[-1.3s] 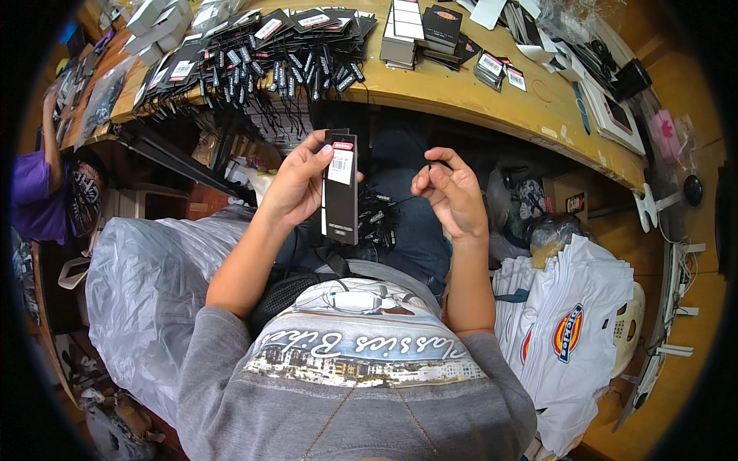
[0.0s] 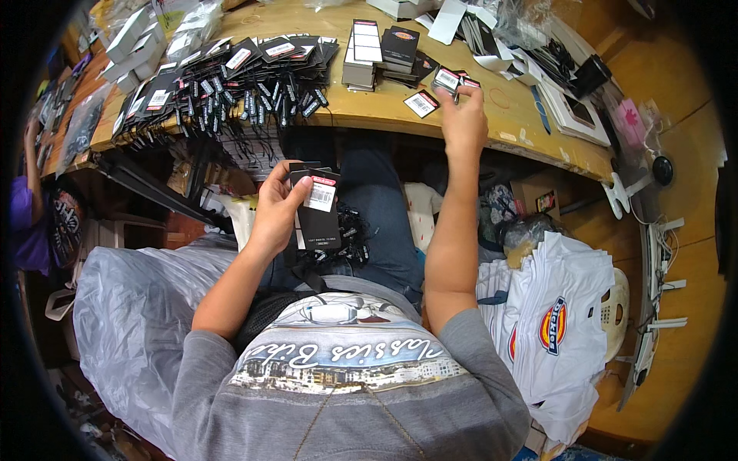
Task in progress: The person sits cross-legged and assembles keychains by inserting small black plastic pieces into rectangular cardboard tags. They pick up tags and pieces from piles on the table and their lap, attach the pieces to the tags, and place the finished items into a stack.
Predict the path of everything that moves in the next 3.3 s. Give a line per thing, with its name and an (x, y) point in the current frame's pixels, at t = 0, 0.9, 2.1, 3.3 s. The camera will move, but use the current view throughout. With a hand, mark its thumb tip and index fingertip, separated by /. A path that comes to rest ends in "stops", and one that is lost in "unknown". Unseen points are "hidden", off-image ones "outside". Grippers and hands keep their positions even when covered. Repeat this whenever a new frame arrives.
bunch of black cardboard tags with barcode label: (316, 205) (371, 227) (335, 226) (336, 206)
black string with plastic fastener: (455, 98) (436, 118) (406, 182) (373, 190)
left hand: (311, 178)/(311, 170) (388, 217)/(401, 210) (334, 191)/(354, 170) (341, 196)/(339, 182)
right hand: (445, 91)/(459, 95) (449, 113)/(440, 94) (441, 182)/(439, 178) (373, 195)/(372, 176)

